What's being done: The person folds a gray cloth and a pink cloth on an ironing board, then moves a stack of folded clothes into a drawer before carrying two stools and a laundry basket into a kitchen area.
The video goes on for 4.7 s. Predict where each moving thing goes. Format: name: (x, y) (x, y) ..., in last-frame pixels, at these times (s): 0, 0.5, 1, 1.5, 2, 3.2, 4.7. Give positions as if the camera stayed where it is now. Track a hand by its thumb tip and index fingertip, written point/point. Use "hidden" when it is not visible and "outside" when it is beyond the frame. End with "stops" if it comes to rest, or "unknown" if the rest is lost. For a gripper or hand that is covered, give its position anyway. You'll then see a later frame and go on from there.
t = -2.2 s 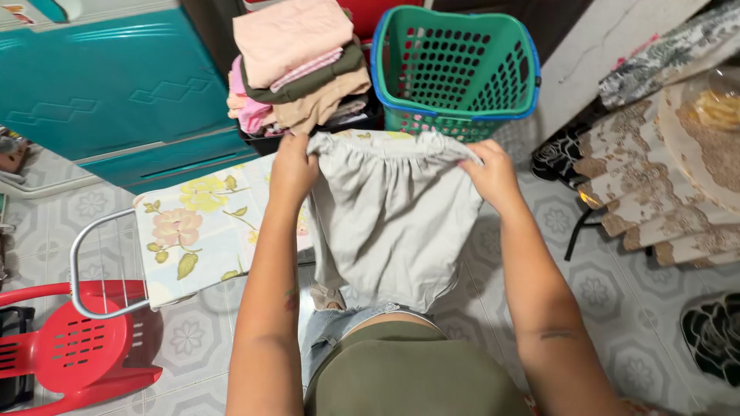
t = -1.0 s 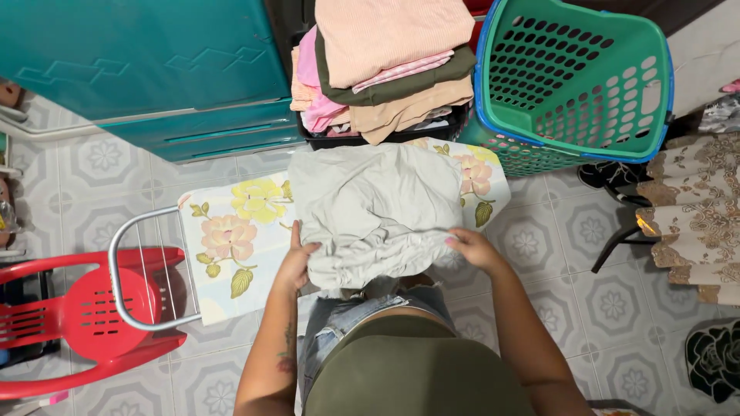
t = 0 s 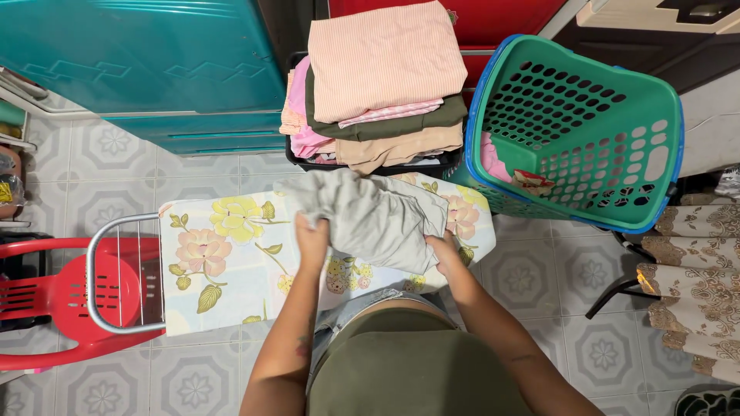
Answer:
light gray cloth: (376, 220) (409, 223) (400, 224) (365, 227) (367, 227) (359, 252) (341, 228)
left hand: (324, 221)/(317, 207) (421, 278)/(435, 258) (367, 240)/(360, 221) (282, 243)/(275, 237) (320, 237)/(314, 231) (304, 292)/(307, 297) (247, 243)/(250, 241)
right hand: (424, 235)/(432, 226) (460, 233)/(437, 229) (452, 237)/(437, 229) (436, 263)/(436, 241) (421, 253)/(437, 234) (342, 342)/(331, 335) (434, 206)/(430, 185)

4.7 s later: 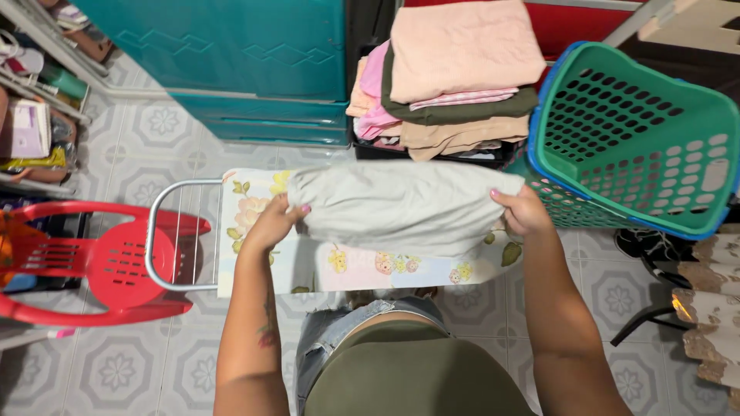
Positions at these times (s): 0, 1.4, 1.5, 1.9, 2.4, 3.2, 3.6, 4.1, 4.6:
light gray cloth: (399, 206) (440, 214) (440, 214) (449, 221) (461, 156) (473, 31) (471, 39) stops
pink cloth: (536, 159) (536, 159) (536, 159) (536, 159) (536, 159) (536, 159) (536, 159) (522, 158) (671, 84)
left hand: (309, 210)/(309, 209) (468, 242)/(467, 217) (478, 246)/(486, 235) (442, 233)/(430, 201) (429, 163)/(405, 143) (471, 90)/(479, 58) (560, 149)/(568, 134) (523, 182)/(524, 173) (610, 146)/(609, 132)
right hand: (493, 191)/(489, 172) (488, 217)/(472, 217) (466, 228)/(470, 223) (479, 221)/(491, 208) (496, 179)/(497, 143) (575, 105)/(570, 94) (551, 191)/(544, 188) (499, 195)/(490, 189) (614, 146)/(611, 135)

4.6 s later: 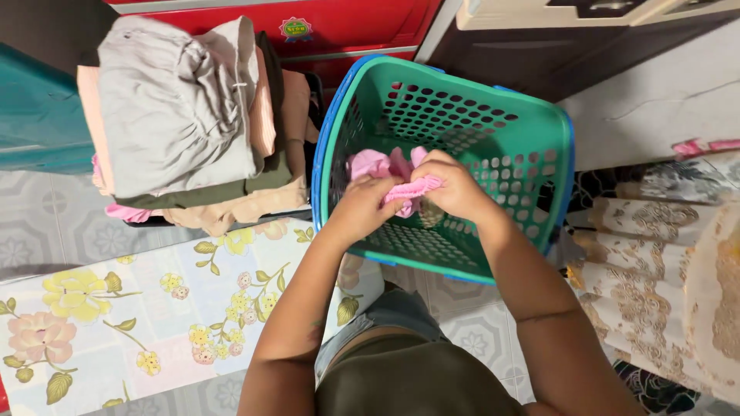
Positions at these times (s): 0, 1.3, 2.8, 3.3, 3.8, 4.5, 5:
pink cloth: (393, 180) (227, 380) outside outside outside outside outside
left hand: (403, 205)/(404, 184) (61, 379)/(96, 343) (463, 373)/(459, 374) (438, 380)/(434, 353) (443, 398)/(448, 377) (421, 372)/(428, 345) (410, 383)/(412, 360)
right hand: (422, 193)/(413, 183) (288, 315)/(274, 302) (478, 359)/(470, 343) (522, 366)/(496, 360) (474, 350)/(464, 333) (468, 373)/(458, 354) (443, 387)/(436, 360)

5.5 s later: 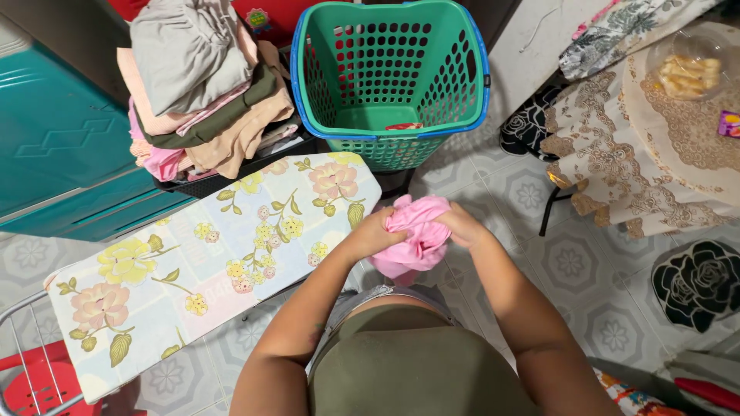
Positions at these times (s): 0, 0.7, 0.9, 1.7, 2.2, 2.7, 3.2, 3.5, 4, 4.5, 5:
pink cloth: (414, 236) (380, 229) (366, 245) (382, 239) (382, 251) (382, 253) (387, 248) (391, 245) (400, 244) (409, 232) (376, 214)
left hand: (407, 229)/(409, 216) (373, 227)/(363, 212) (349, 220)/(349, 215) (368, 240)/(379, 220) (372, 228)/(369, 222) (371, 242)/(381, 227) (335, 217)/(340, 213) (377, 237)/(381, 231) (389, 237)/(385, 221) (358, 223)/(349, 203) (277, 194)/(277, 194)
right hand: (422, 213)/(415, 207) (389, 213)/(383, 207) (378, 237)/(365, 218) (396, 228)/(398, 207) (410, 242)/(382, 225) (400, 258)/(381, 241) (423, 247)/(388, 215) (411, 232)/(393, 220) (412, 232)/(404, 225) (441, 227)/(418, 208) (474, 231)/(474, 220)

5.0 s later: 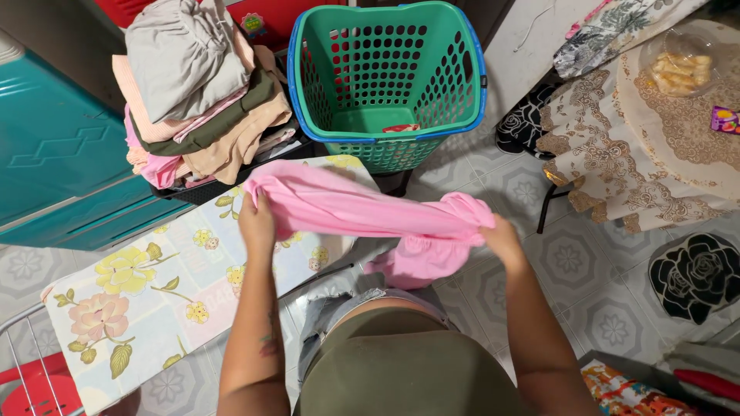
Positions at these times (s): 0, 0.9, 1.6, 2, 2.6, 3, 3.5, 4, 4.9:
pink cloth: (376, 216) (385, 235) (418, 249) (421, 249) (410, 247) (415, 249) (403, 244) (408, 241) (396, 247)
left hand: (276, 199)/(276, 198) (367, 215)/(369, 212) (405, 228)/(408, 225) (411, 263)/(405, 221) (392, 240)/(383, 234) (418, 258)/(428, 237) (395, 235)/(413, 232) (389, 225)/(382, 215) (388, 246)/(402, 237)
right hand: (474, 232)/(473, 220) (443, 225)/(427, 216) (426, 252)/(421, 230) (439, 228)/(419, 221) (427, 241)/(409, 226) (416, 228)/(413, 222) (415, 243)/(414, 223) (427, 243)/(407, 222) (409, 246)/(409, 225)

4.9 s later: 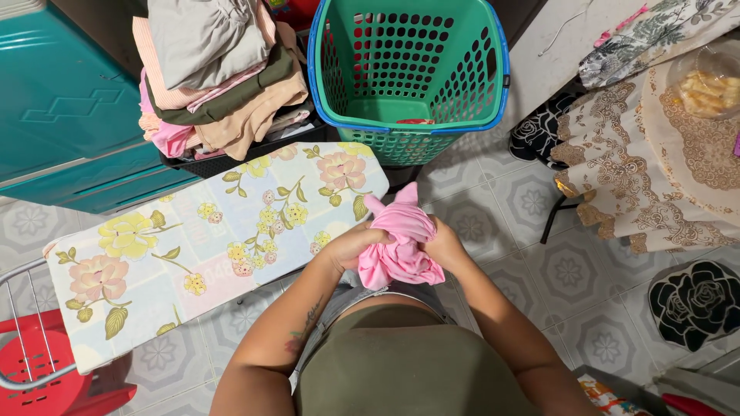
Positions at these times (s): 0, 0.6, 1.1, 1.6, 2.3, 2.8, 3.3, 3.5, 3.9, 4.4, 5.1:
pink cloth: (399, 240) (407, 246) (394, 256) (411, 258) (422, 239) (457, 249) (475, 244) (457, 214) (472, 226) (486, 233) (426, 230)
left hand: (392, 239)/(406, 231) (391, 239)/(377, 229) (393, 248)/(408, 235) (394, 243)/(385, 210) (392, 240)/(400, 239) (441, 255)/(448, 242) (437, 236)/(453, 228) (329, 182)/(331, 172) (294, 179)/(295, 178) (467, 240)/(474, 225) (388, 223)/(390, 213)
right hand: (412, 241)/(414, 221) (430, 238)/(406, 217) (400, 240)/(393, 230) (450, 229)/(404, 221) (419, 245)/(406, 230) (479, 228)/(457, 219) (511, 236)/(492, 224) (574, 232)/(561, 222) (604, 212)/(612, 203) (455, 271)/(458, 258) (469, 235)/(463, 229)

